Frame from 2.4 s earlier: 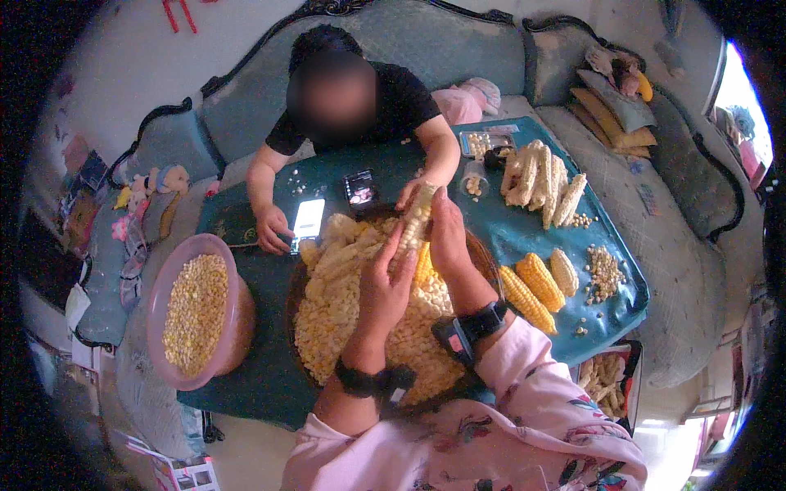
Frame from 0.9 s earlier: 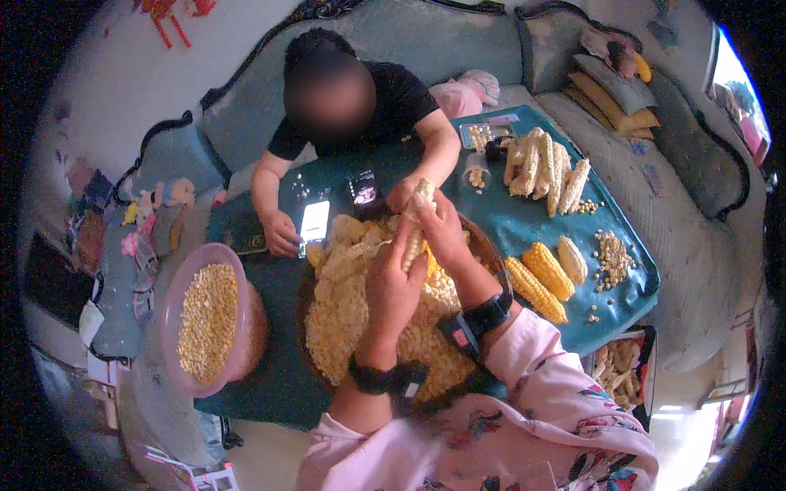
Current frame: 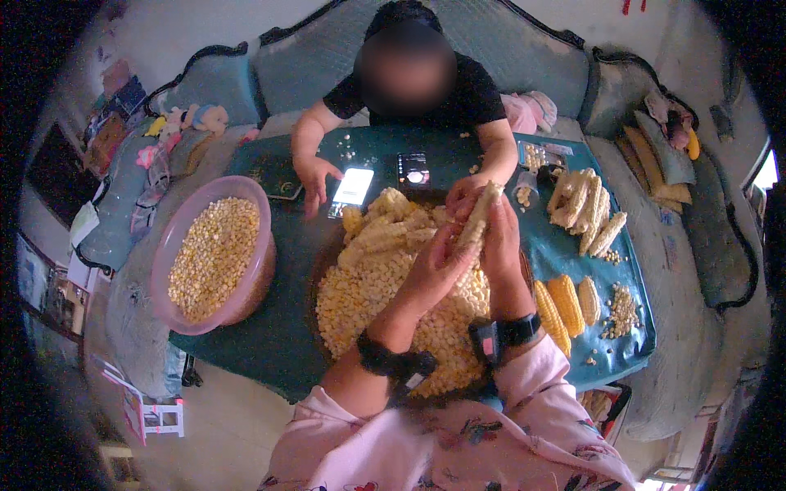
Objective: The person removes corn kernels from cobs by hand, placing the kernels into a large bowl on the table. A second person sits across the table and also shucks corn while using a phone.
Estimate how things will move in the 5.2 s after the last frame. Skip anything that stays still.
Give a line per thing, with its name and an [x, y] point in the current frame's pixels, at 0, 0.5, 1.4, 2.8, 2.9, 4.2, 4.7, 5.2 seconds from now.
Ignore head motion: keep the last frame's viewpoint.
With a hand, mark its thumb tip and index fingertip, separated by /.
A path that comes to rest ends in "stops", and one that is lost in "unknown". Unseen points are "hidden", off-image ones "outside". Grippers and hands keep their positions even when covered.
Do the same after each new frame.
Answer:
pale white corn cob: [476, 221] [457, 233] [431, 214] [475, 231] [474, 230] [485, 234] [488, 231] [482, 234]
left hand: [475, 248]/[469, 226] [461, 239]/[453, 209] [420, 215]/[436, 220] [457, 233]/[467, 236] [462, 235]/[468, 232] [450, 230]/[473, 248] [467, 232]/[481, 252] [461, 224]/[473, 233]
right hand: [495, 194]/[470, 192] [471, 219]/[447, 208] [508, 144]/[482, 136] [503, 188]/[475, 197] [503, 189]/[475, 196] [521, 185]/[494, 192] [520, 181]/[491, 186] [515, 184]/[485, 192]

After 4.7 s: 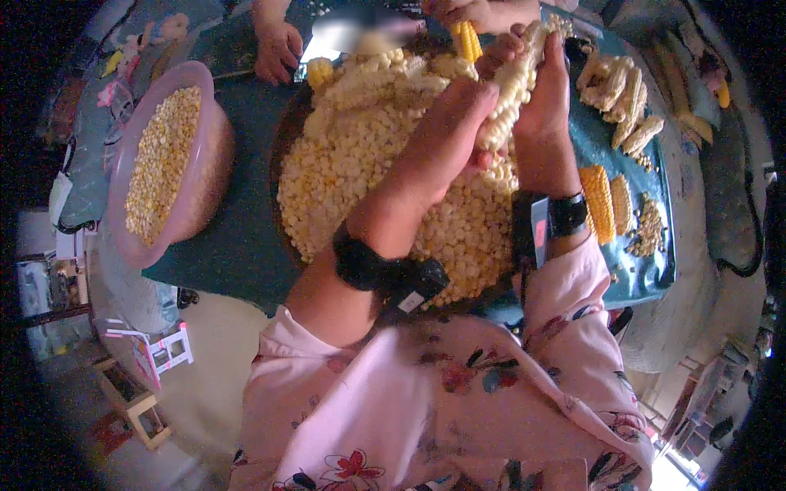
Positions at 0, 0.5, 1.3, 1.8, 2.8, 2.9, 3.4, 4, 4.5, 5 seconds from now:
pale white corn cob: [513, 88] [506, 90] [492, 83] [499, 93] [506, 100] [509, 93] [520, 88] [518, 100] [524, 94] [493, 73]
left hand: [486, 83]/[503, 114] [478, 69]/[492, 88] [468, 85]/[476, 85] [466, 74]/[492, 77] [471, 79]/[486, 94] [481, 81]/[488, 94] [474, 85]/[486, 96] [466, 74]/[485, 102] [479, 84]/[486, 94] [485, 83]/[489, 85]
right hand: [557, 36]/[518, 33] [553, 35]/[510, 37] [529, 46]/[485, 42] [546, 39]/[504, 32] [552, 31]/[514, 40] [553, 36]/[518, 41] [577, 38]/[535, 46] [581, 48]/[545, 48] [582, 45]/[546, 51] [523, 31]/[481, 33]

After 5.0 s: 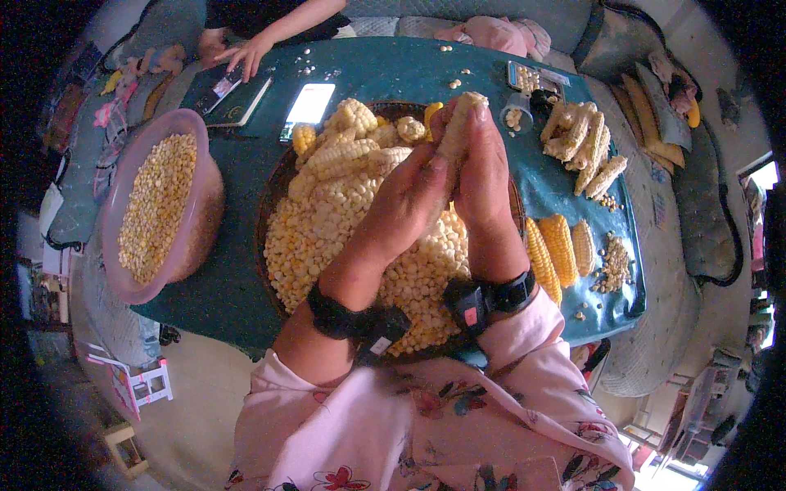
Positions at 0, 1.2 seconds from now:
pale white corn cob: [453, 147] [454, 168]
right hand: [480, 107]/[444, 109] [497, 102]/[466, 113]

